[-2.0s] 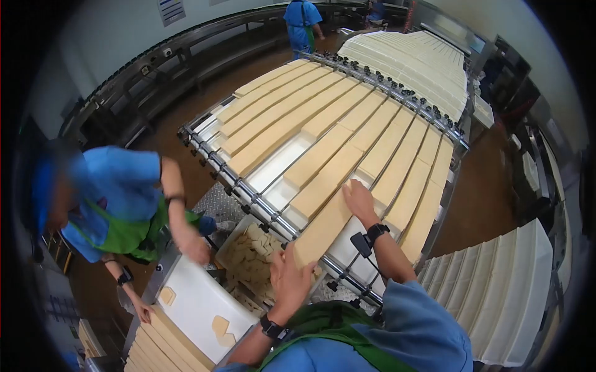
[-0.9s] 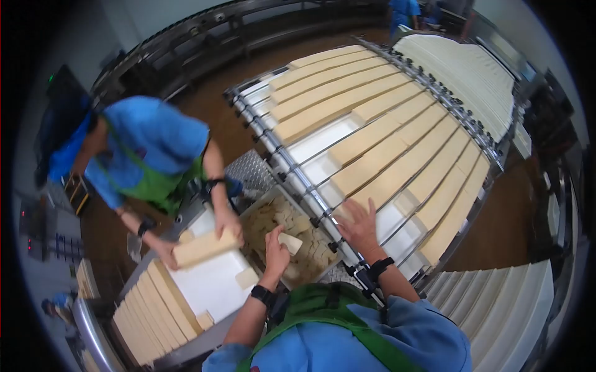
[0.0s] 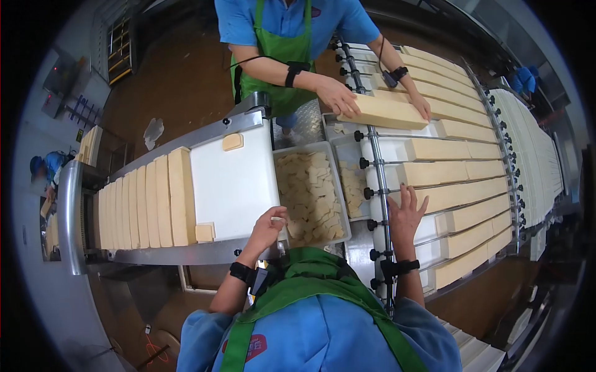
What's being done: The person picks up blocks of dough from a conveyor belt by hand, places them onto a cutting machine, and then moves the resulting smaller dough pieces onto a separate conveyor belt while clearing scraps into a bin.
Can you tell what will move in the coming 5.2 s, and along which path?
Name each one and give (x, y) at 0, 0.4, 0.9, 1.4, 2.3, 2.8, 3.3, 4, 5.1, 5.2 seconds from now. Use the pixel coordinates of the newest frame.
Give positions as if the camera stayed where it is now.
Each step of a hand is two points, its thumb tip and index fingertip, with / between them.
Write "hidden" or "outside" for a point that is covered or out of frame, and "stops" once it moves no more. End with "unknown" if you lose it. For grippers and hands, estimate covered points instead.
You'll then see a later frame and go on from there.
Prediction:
long pale dough block: (181, 196) (181, 196) (181, 196) (180, 197) (216, 189) (330, 195) (416, 237) (443, 237) (450, 235) (450, 235)
left hand: (283, 222)/(285, 210) (240, 229)/(238, 218) (193, 237)/(173, 237) (197, 234)/(174, 233) (211, 223)/(189, 205) (285, 216)/(276, 187) (391, 254)/(399, 229) (403, 244)/(415, 225) (306, 213)/(304, 201) (299, 219)/(299, 210)
right hand: (392, 206)/(390, 199) (392, 209)/(397, 187) (204, 177)/(199, 164) (178, 164)/(178, 152) (234, 158)/(249, 149) (377, 189)/(394, 187) (438, 215)/(443, 224) (409, 241)/(425, 230) (393, 245)/(396, 238) (393, 245)/(396, 238)

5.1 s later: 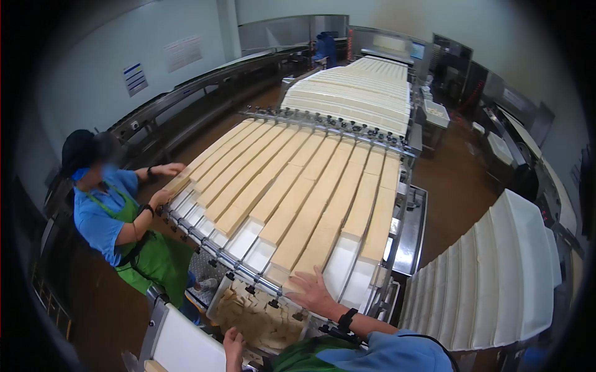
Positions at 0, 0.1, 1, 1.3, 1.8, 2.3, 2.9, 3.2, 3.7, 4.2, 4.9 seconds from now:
long pale dough block: outside outside outside outside outside outside (199, 370) (199, 360) (201, 354) (277, 301) (336, 273)
left hand: (241, 334)/(235, 328) (240, 341)/(236, 336) (245, 355)/(245, 350) (245, 355)/(245, 351) (238, 359)/(237, 354) outside outside outside outside (258, 339)/(233, 324) (322, 301)/(304, 285)
right hand: (293, 299)/(288, 295) (293, 299)/(288, 295) (293, 295)/(285, 293) (294, 295)/(286, 297) (296, 292)/(288, 289) (220, 331)/(207, 323) (157, 366)/(151, 358) (160, 350)/(155, 340) (176, 333)/(176, 322) (300, 263)/(307, 252) (342, 261)/(342, 246)

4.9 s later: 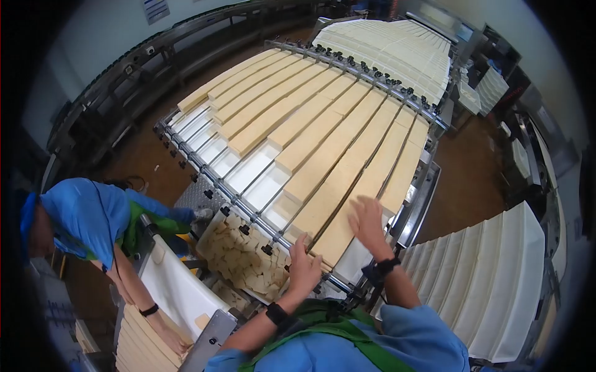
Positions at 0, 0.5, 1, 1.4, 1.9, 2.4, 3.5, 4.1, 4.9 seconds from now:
long pale dough block: (342, 230) (316, 222) stops
long pale dough block: (148, 341) (148, 341) (148, 341) (148, 341) (156, 327) (161, 305) (165, 300) (166, 291) (352, 252)
left hand: (320, 258)/(304, 236) (289, 268)/(279, 240) (181, 330)/(171, 330) (177, 350)/(168, 357) (180, 344)/(169, 353) (178, 332)/(159, 333) (178, 336)/(161, 332) (185, 313)/(165, 310) (328, 299)/(319, 266)
right hand: (350, 217)/(354, 200) (322, 263)/(318, 238) (215, 275)/(202, 261) (139, 311)/(132, 302) (135, 308)/(131, 299) (150, 272)/(152, 259) (157, 261)/(161, 247) (158, 263)/(160, 248) (388, 215)/(391, 208)

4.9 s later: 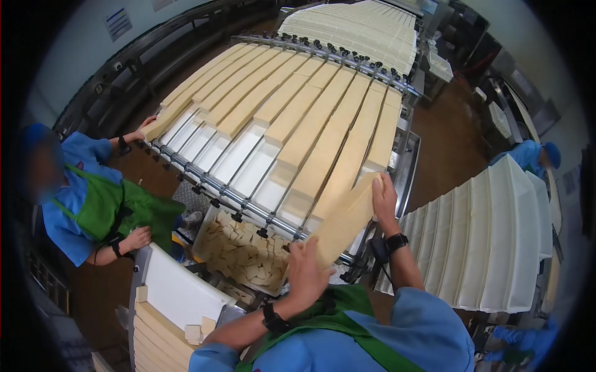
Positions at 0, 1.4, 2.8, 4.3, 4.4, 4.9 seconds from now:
long pale dough block: (346, 219) (348, 203) hidden hidden hidden hidden
long pale dough block: (166, 330) (166, 330) (176, 297) (227, 158) (229, 157) (227, 152)
left hand: (331, 270)/(316, 238) (220, 309)/(214, 302) (194, 333)/(178, 338) (217, 193)/(199, 175) (220, 185)/(202, 167) (212, 178)/(202, 173)
right hand: (375, 180)/(377, 173) (298, 248)/(283, 223) (151, 261)/(149, 260) (239, 129)/(249, 123) (243, 130)/(253, 122) (213, 178)/(210, 160)

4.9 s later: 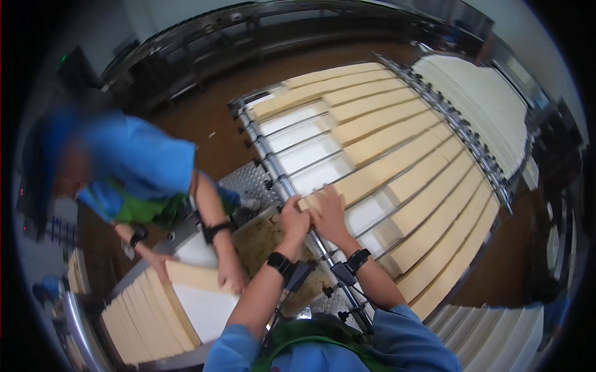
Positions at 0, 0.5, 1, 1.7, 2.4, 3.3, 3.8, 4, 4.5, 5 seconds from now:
long pale dough block: (335, 193) (351, 188) (351, 188) (351, 188) (351, 188) (351, 188) hidden hidden hidden hidden
long pale dough block: (155, 320) (155, 320) (167, 312) (176, 302) (269, 269) (375, 223) (372, 239) stops
left hand: (305, 209)/(296, 197) (220, 300)/(213, 292) (200, 338)/(182, 340) (202, 326)/(181, 324) (248, 293)/(233, 275) (317, 240)/(308, 221) (268, 281)/(260, 267) (259, 302)/(255, 292) (244, 326)/(238, 316) (229, 334)/(225, 327)
right hand: (308, 212)/(313, 192) (266, 234)/(259, 216) (160, 281)/(155, 269) (187, 258)/(188, 246) (314, 229)/(329, 218) (321, 246)/(329, 221) (325, 238)/(319, 232) (324, 233)/(319, 226) stops

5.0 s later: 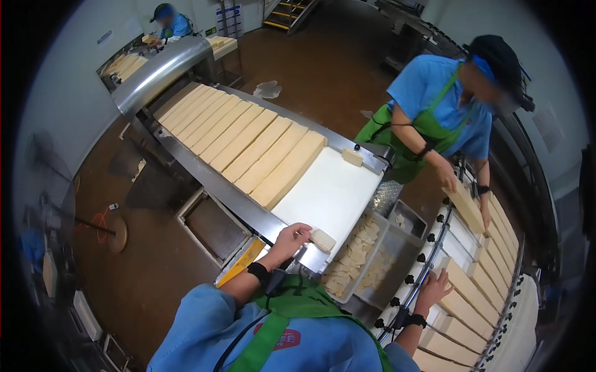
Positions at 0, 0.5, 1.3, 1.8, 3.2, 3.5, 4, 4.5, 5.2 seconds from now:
long pale dough block: (290, 169) (290, 169) (289, 165) (319, 186) (428, 308) (432, 314) (443, 319) stops
left hand: (310, 238)/(312, 231) (273, 206)/(256, 189) (278, 207)/(261, 185) (295, 209)/(284, 183) (418, 303)/(431, 289) (422, 302)/(437, 294) (413, 289)/(434, 290) (360, 254)/(368, 248) (327, 258)/(334, 253)
right hand: (429, 277)/(431, 272) (407, 240)/(417, 228) (307, 144)/(314, 136) (348, 171)/(363, 170) (444, 308)/(444, 319) (435, 312)/(445, 320) (414, 300)/(432, 295) (410, 301)/(416, 294) (411, 297)/(417, 294)

